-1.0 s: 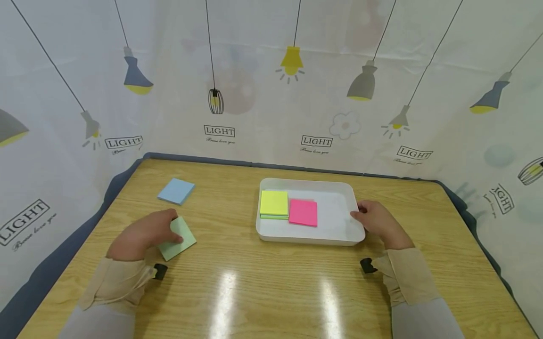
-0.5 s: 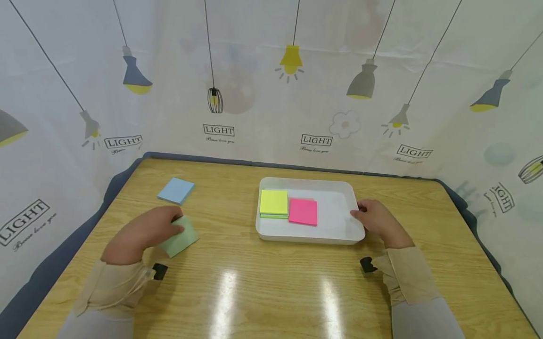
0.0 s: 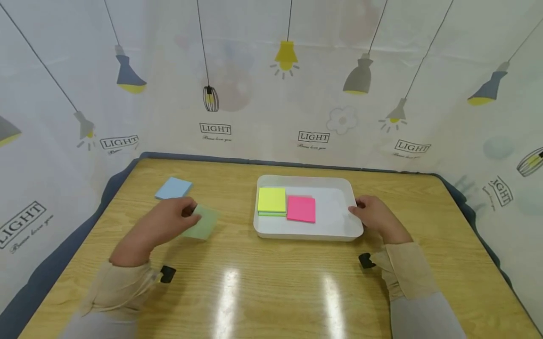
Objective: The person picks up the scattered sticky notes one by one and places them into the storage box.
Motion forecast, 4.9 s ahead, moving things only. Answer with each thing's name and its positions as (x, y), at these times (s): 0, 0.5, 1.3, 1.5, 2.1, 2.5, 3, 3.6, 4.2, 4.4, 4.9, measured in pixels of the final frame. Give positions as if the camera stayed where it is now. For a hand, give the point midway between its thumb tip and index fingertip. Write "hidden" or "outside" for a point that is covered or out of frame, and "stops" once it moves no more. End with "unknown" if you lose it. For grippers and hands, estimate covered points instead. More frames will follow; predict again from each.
pale green sticky note pad: (200, 222) (235, 202) (289, 205) (294, 207) (301, 203) stops
left hand: (199, 216) (227, 200) (280, 200) (285, 200) (289, 198) (289, 197) (288, 196) (278, 186) (246, 177) (234, 176) (205, 173)

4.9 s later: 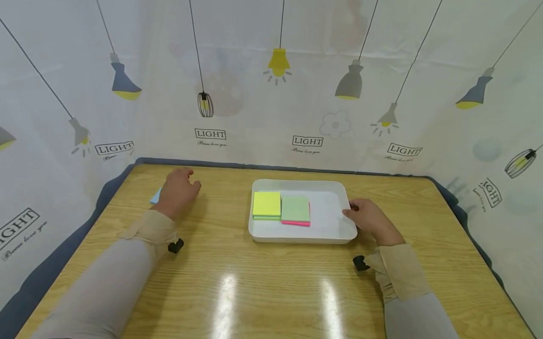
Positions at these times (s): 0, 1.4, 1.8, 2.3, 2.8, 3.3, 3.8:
light blue sticky note pad: (158, 197) (172, 198) (174, 196) (185, 197) (217, 177) (255, 178) (295, 197)
left hand: (200, 177) (179, 195) (180, 190) (190, 187) (214, 176) (252, 175) (290, 191)

